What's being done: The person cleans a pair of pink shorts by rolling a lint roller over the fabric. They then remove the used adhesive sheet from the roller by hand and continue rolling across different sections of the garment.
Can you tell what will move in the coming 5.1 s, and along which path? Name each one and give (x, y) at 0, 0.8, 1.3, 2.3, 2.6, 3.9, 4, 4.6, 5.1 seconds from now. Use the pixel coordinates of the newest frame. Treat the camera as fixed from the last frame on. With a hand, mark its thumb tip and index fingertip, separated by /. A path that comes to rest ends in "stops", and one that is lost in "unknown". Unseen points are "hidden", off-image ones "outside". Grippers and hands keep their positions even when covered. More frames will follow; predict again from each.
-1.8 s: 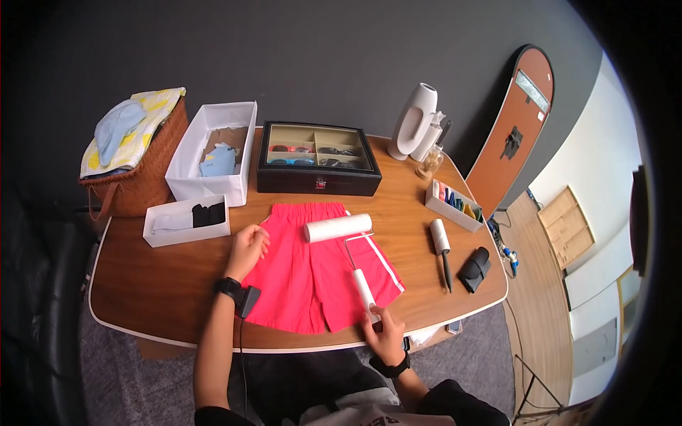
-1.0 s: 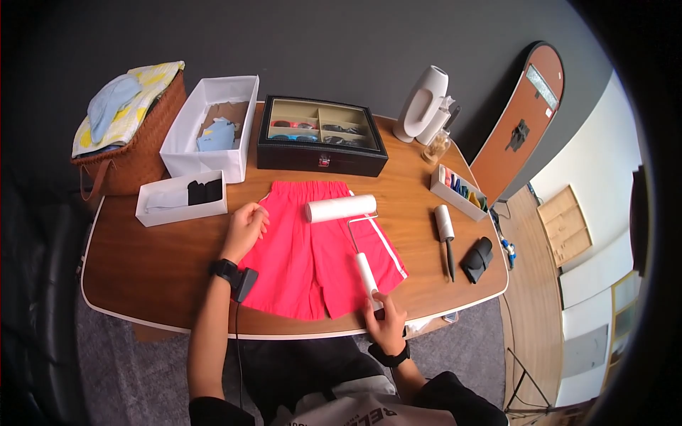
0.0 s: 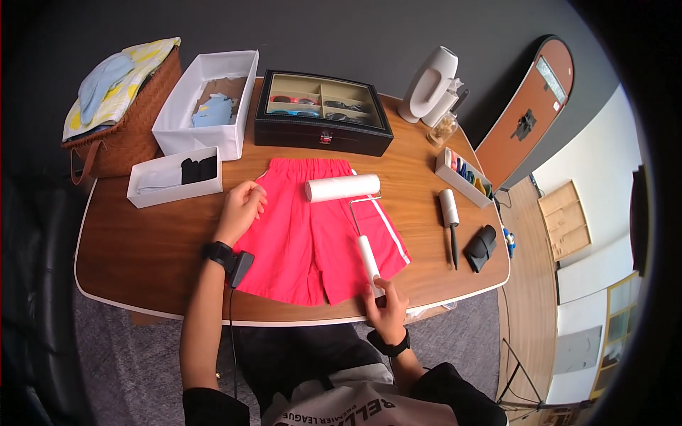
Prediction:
large white lint roller with wire frame: (343, 189) (342, 189) (342, 189) (354, 219) (353, 182) (358, 189) (359, 198) (352, 195) (353, 191)
right hand: (369, 287)/(376, 281) (368, 287)/(375, 281) (368, 287)/(375, 281) (381, 315)/(392, 313) (369, 289)/(379, 283) (360, 301)/(369, 295) (363, 307)/(372, 301) (356, 304)/(364, 298) (354, 300)/(361, 299)

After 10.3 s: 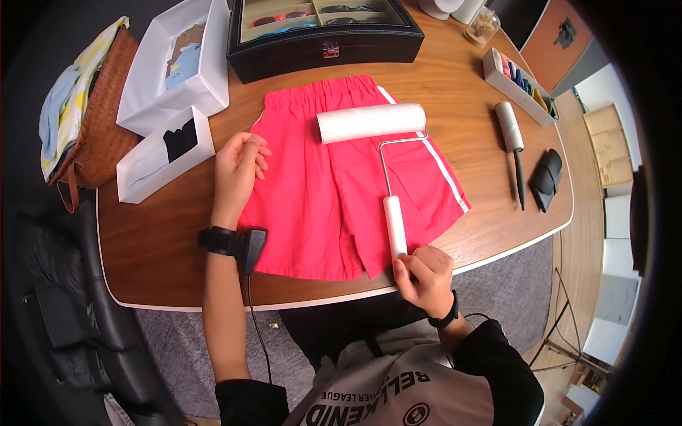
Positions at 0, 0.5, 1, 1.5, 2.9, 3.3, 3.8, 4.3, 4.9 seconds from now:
large white lint roller with wire frame: (372, 124) (371, 124) (371, 123) (370, 123) (382, 112) (389, 135) (385, 136) (383, 141) (379, 124)
right hand: (397, 261)/(402, 262) (397, 260)/(402, 262) (397, 260)/(401, 260) (397, 260)/(401, 260) (398, 281)/(411, 263) (402, 285)/(419, 281) (408, 279)/(425, 282) (418, 278)/(431, 281) (420, 256)/(430, 267)

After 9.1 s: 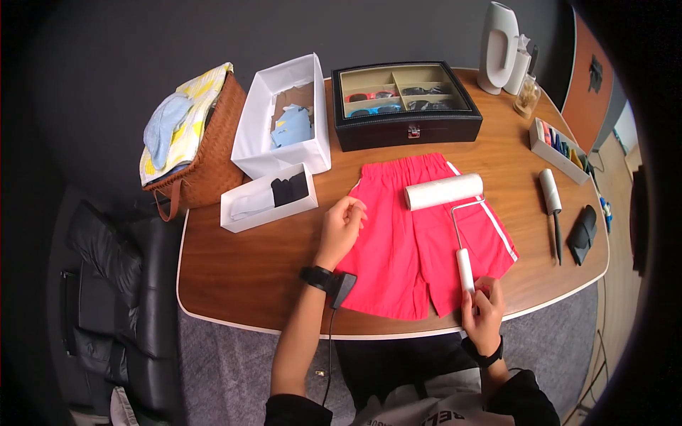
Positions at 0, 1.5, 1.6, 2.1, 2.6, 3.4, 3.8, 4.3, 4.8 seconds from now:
right hand: (468, 294)/(475, 302) (471, 299)/(478, 307) (473, 300)/(480, 308) (475, 307)/(484, 312) (472, 311)/(481, 314) (466, 303)/(477, 312) (465, 303)/(474, 307) (460, 304)/(471, 308) (465, 299)/(469, 301)

